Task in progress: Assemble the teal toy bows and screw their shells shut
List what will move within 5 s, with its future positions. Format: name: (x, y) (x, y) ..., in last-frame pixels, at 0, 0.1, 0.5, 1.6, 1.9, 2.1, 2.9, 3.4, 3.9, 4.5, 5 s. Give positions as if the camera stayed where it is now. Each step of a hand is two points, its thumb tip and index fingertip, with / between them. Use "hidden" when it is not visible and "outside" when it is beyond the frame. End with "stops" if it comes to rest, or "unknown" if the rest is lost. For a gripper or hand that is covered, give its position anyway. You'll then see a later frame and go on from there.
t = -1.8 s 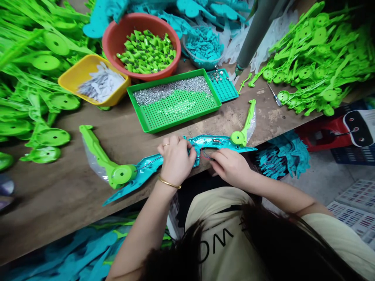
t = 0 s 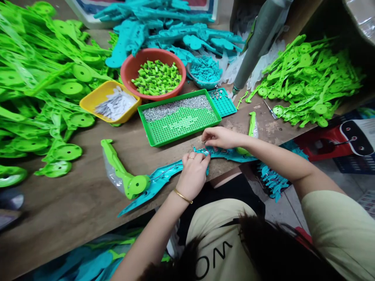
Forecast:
left hand: (203, 164)/(211, 158) (204, 163)/(212, 159) (207, 156)/(209, 152) (211, 157)/(210, 156) (209, 156)/(210, 157) (207, 159)/(210, 156) (209, 160)/(211, 157) (209, 160)/(213, 155) (211, 159)/(214, 154) (211, 155)/(215, 152) (211, 156)/(215, 153)
right hand: (206, 145)/(202, 143) (207, 145)/(206, 146) (209, 146)/(205, 151) (216, 146)/(213, 149) (208, 148)/(206, 151) (208, 149)/(205, 153) (207, 152)/(207, 152) (210, 153)/(206, 152) (215, 156)/(213, 153) (214, 154)/(209, 143) (223, 150)/(217, 138)

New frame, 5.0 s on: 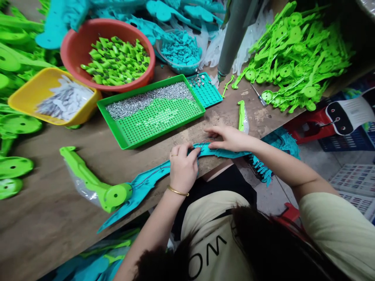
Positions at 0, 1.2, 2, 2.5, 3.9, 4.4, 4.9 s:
right hand: (209, 145)/(203, 132) (204, 146)/(202, 145) (202, 149)/(205, 146) (202, 148)/(204, 146) (203, 146)/(202, 148) (204, 147)/(202, 148) (216, 144)/(213, 139)

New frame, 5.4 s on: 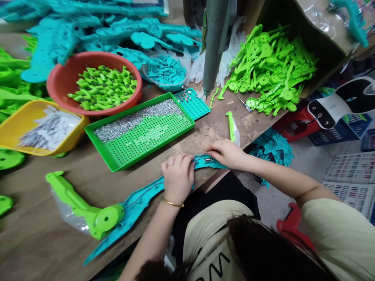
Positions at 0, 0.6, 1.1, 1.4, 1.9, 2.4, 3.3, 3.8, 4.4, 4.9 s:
left hand: (194, 162)/(194, 159) (191, 165)/(200, 159) (192, 164)/(199, 159) (192, 165)/(200, 158) (191, 165)/(204, 158) (192, 165)/(203, 158) (193, 165)/(202, 160) (193, 165)/(202, 160) (193, 164)/(202, 158) (191, 163)/(201, 156)
right hand: (208, 153)/(206, 155) (211, 157)/(209, 155) (204, 156)/(205, 158) (203, 156)/(204, 155) (216, 159)/(213, 158) (218, 161)/(215, 160) (220, 161)/(221, 163) (221, 165)/(221, 164) (223, 167)/(220, 158) (216, 166)/(214, 157)

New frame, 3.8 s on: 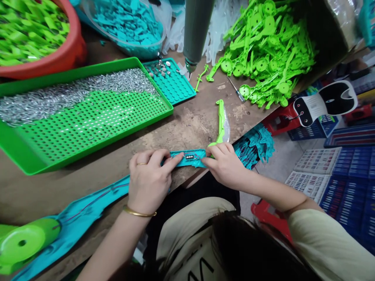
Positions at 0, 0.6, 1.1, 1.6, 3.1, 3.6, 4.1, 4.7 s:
left hand: (169, 163)/(182, 156) (169, 161)/(182, 154) (167, 161)/(181, 152) (125, 174)/(129, 161) unknown
right hand: (205, 163)/(205, 162) (207, 166)/(204, 154) (199, 165)/(197, 153) (198, 166)/(199, 146) (85, 96)/(90, 94) outside unknown

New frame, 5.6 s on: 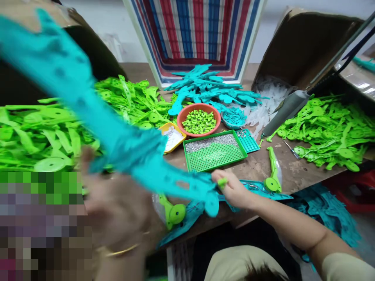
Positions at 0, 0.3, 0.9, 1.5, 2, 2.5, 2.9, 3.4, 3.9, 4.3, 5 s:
teal bow cover shell: (135, 152) (154, 239) (200, 244) (211, 256) (230, 195) (240, 165) (243, 162) (242, 161) (227, 148) (228, 154) (233, 190)
small green plastic tip: (222, 183) (235, 235) hidden hidden hidden hidden hidden hidden hidden hidden hidden
small green plastic tip: hidden hidden (188, 142) (181, 174) hidden hidden hidden hidden hidden hidden hidden
right hand: (210, 183)/(216, 193) (202, 145)/(203, 151) (187, 142)/(186, 142) (185, 176)/(181, 176) (214, 221)/(200, 202) (273, 190)/(264, 171) (273, 180)/(268, 165) (272, 176)/(266, 162) (254, 161)/(252, 145) (257, 168)/(253, 151) (267, 189)/(254, 172)

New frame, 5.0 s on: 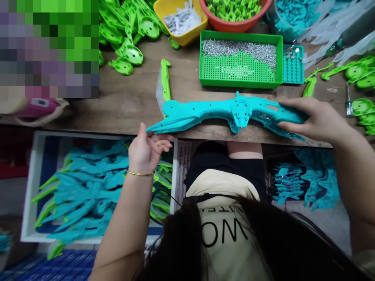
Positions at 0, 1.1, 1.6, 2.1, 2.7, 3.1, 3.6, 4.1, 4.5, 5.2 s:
teal toy bow body with green limbs: (239, 126) (232, 123) (229, 120) (231, 121) (244, 117) (262, 106) (263, 103) (262, 104) (258, 113) (261, 119)
teal bow cover shell: (240, 110) (237, 112) (234, 112) (241, 111) (259, 111) (272, 103) (273, 100) (273, 102) (271, 110) (276, 117)
left hand: (146, 122)/(163, 129) (157, 121)/(162, 126) unknown
right hand: (279, 124)/(275, 102) (272, 121)/(267, 105) (270, 125)/(267, 106) (268, 130)/(270, 108) (309, 128)/(297, 135) (317, 114)/(306, 122) (309, 136)/(296, 135) (313, 133)/(295, 133) (319, 135)/(295, 138) (316, 132)/(295, 135)

